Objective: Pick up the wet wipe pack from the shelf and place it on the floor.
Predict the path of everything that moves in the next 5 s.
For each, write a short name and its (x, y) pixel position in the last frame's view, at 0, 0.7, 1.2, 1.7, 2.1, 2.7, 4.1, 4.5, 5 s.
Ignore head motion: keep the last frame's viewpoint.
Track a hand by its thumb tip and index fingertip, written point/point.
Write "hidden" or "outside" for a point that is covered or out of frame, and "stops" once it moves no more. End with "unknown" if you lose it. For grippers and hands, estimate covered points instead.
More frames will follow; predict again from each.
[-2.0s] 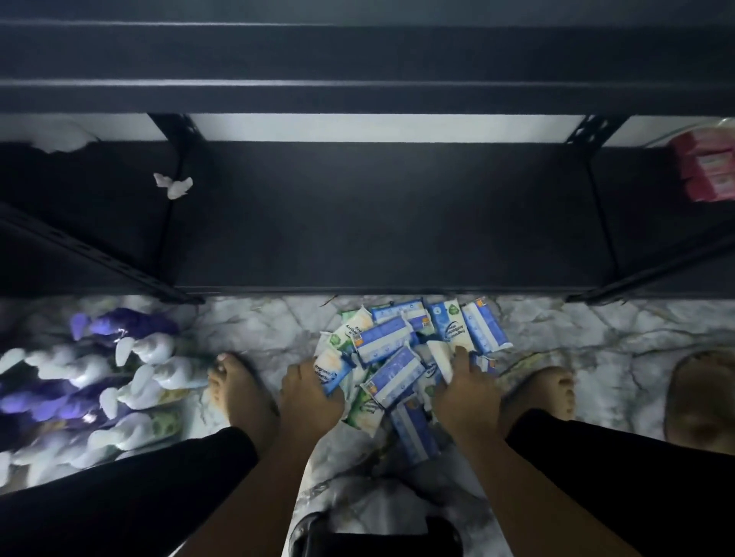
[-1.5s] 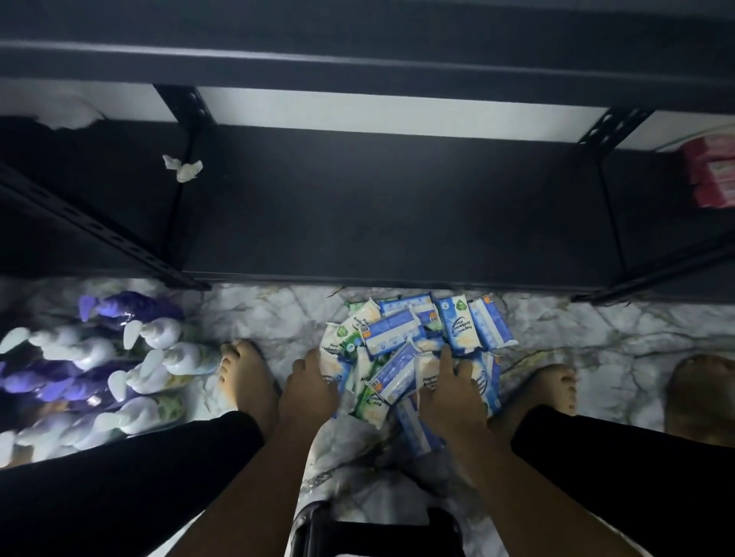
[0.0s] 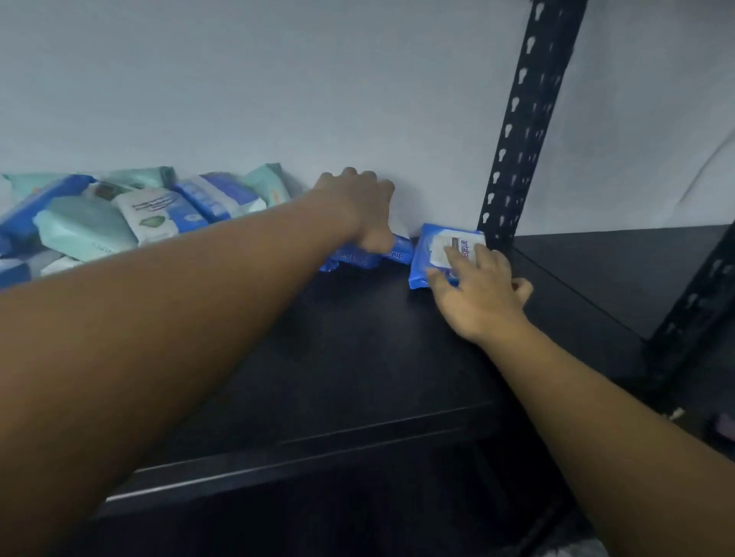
blue Antabax wipe pack: (448, 255) (489, 292) (547, 453) outside outside outside hidden hidden hidden
large blue and white wipe pack: (385, 245) (397, 259) (334, 439) outside outside outside hidden hidden hidden
large mint green wipe pack: (90, 227) (90, 227) (90, 227) (90, 227) (90, 227) (90, 227) (90, 227) (90, 227) (6, 244)
left hand: (382, 240)/(378, 199) (417, 288)/(376, 242) (393, 464)/(312, 340) outside outside outside outside outside outside
right hand: (434, 266)/(445, 249) (458, 320)/(494, 278) (513, 467)/(536, 413) outside outside outside outside outside (46, 298)/(64, 234)

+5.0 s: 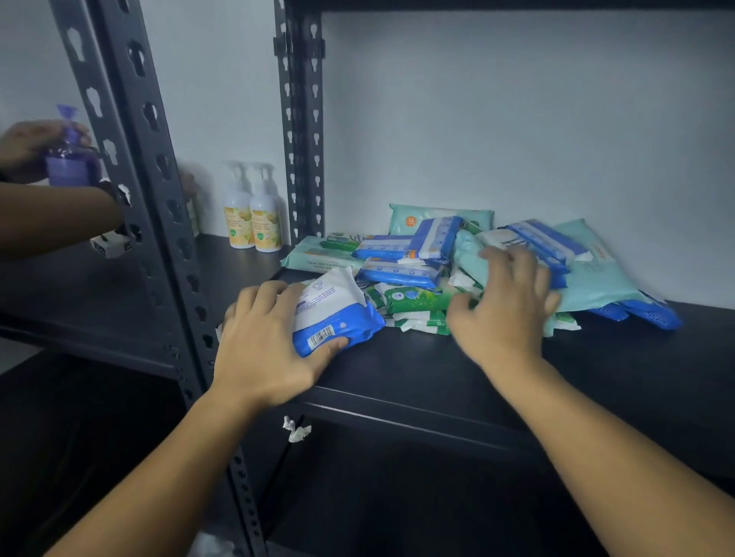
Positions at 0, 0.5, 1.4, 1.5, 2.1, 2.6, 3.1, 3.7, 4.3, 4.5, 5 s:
thick blue and white Antabax wipe pack: (322, 316) (318, 323) (327, 339) (336, 355) outside outside outside outside stops
large mint green wipe pack: (482, 264) (474, 280) (486, 319) (490, 321) outside outside outside outside stops
small blue and green wipe packs: hidden hidden hidden hidden (570, 381) (570, 381) (570, 381) (570, 381) (583, 372) (566, 382) (518, 393)
small blue and white wipe packs: hidden hidden (658, 388) (658, 388) (658, 388) (658, 388) (658, 388) (658, 388) (627, 367) (637, 376) (643, 384)
left hand: (343, 337)/(303, 289) (349, 342)/(305, 300) (356, 356)/(300, 317) (368, 367)/(306, 335) outside outside outside (552, 553)/(536, 474) (615, 392)/(588, 370) (618, 404)/(560, 385) (536, 429)/(490, 394)
right hand: (469, 300)/(482, 259) (471, 319)/(491, 301) (463, 335)/(521, 258) (471, 349)/(533, 255) outside outside outside (666, 463)/(654, 408) (667, 382)/(639, 369) (628, 391)/(653, 380) (640, 404)/(647, 392)

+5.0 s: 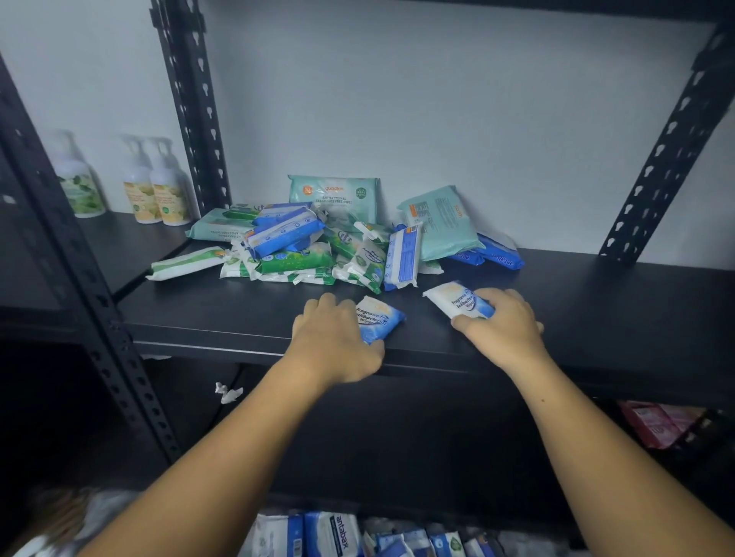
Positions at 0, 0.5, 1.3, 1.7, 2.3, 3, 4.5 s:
small blue and green wipe packs: (374, 319) (373, 238) (379, 259) (396, 274) (384, 350) outside outside
small blue and white wipe packs: (459, 302) (465, 268) (450, 294) (468, 312) (480, 412) outside outside
left hand: (379, 340)/(352, 322) (379, 260)/(353, 233) (376, 285)/(359, 256) (389, 298)/(380, 277) (384, 393)/(365, 369) outside (296, 449)/(303, 424)
right hand: (459, 317)/(465, 309) (449, 276)/(460, 282) (457, 304)/(462, 293) (456, 328)/(486, 317) (469, 431)/(508, 440) outside (343, 454)/(339, 431)

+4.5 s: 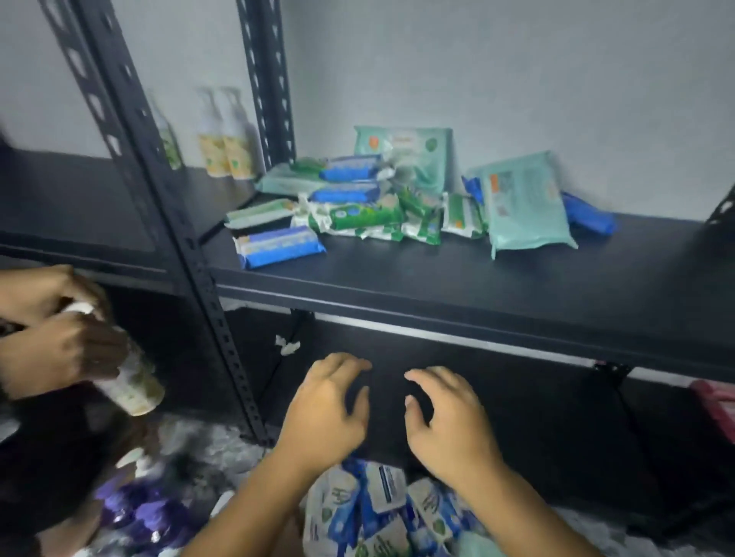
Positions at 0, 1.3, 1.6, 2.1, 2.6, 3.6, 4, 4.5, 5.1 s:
blue striped and green wipe packs: (279, 246) (278, 191) (279, 196) (277, 194) (319, 210) (489, 503) (417, 490) (418, 487) (408, 494)
small blue striped wipe packs: (353, 169) (340, 163) (343, 149) (349, 163) (427, 203) (537, 525) (526, 532) (523, 514) (529, 529)
left hand: (364, 390)/(370, 369) (272, 198)/(259, 181) (286, 206)/(263, 185) (283, 201)/(257, 191) (325, 229)/(303, 195) (480, 532)/(475, 491) (422, 516)/(405, 474) (412, 503)/(404, 476) (404, 341)/(409, 316)
right hand: (411, 400)/(405, 379) (327, 175)/(350, 179) (334, 155)/(353, 133) (350, 176)/(366, 158) (397, 226)/(424, 224) (529, 526)/(546, 539) (521, 535)/(547, 520) (517, 516)/(523, 507) (461, 320)/(453, 328)

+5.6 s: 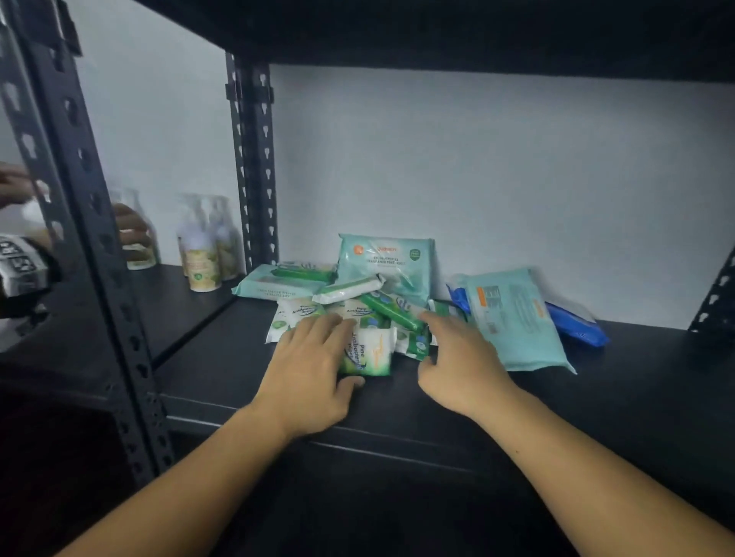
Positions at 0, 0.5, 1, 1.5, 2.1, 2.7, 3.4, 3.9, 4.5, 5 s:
small green and white wipe packs: (363, 351) (301, 299) (301, 301) (296, 305) (346, 471) outside outside outside outside hidden
small green and white wipe packs: (394, 309) (393, 313) (401, 322) (426, 351) (511, 497) outside outside outside hidden hidden
left hand: (359, 382)/(352, 324) (305, 305)/(282, 309) (325, 312)/(285, 303) (318, 327)/(274, 314) (347, 499)/(337, 426) outside outside outside outside (270, 418)/(283, 378)
right hand: (429, 357)/(420, 313) (391, 323)/(411, 320) (395, 356)/(407, 337) (417, 374)/(442, 372) (489, 528)/(505, 514) outside outside outside outside (360, 391)/(351, 366)

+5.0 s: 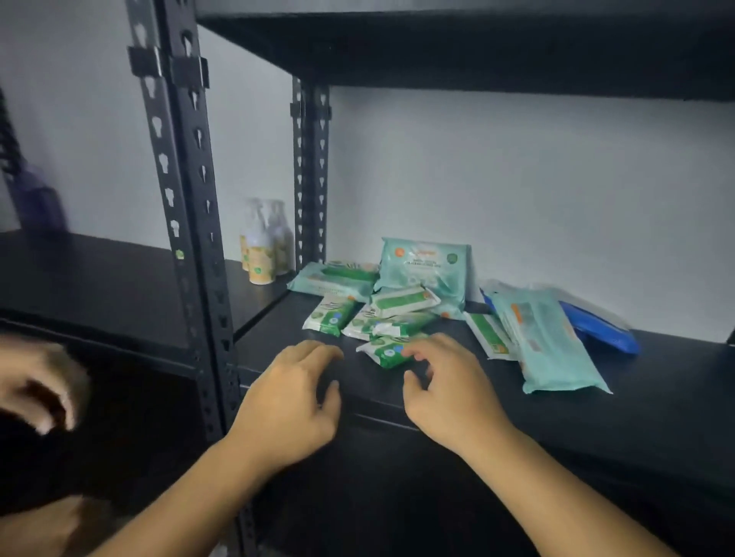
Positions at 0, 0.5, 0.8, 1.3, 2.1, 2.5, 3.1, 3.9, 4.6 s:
small green and white wipe packs: (330, 315) (333, 309) (330, 318) (336, 303) (367, 310) (365, 314) (336, 299) outside outside
small green and white wipe packs: (390, 350) (425, 352) (459, 362) (390, 323) (443, 348) (434, 354) (459, 393) outside outside
left hand: (334, 386)/(342, 357) (343, 325)/(338, 304) (341, 328)/(314, 319) (342, 312)/(321, 288) (388, 320)/(346, 302) (369, 329)/(345, 322) (318, 334)/(305, 301) outside outside
right hand: (407, 371)/(399, 350) (409, 348)/(437, 367) (448, 360)/(471, 357) (384, 329)/(391, 319) (423, 358)/(460, 348) (414, 366)/(449, 355) (452, 420)/(477, 394) outside outside

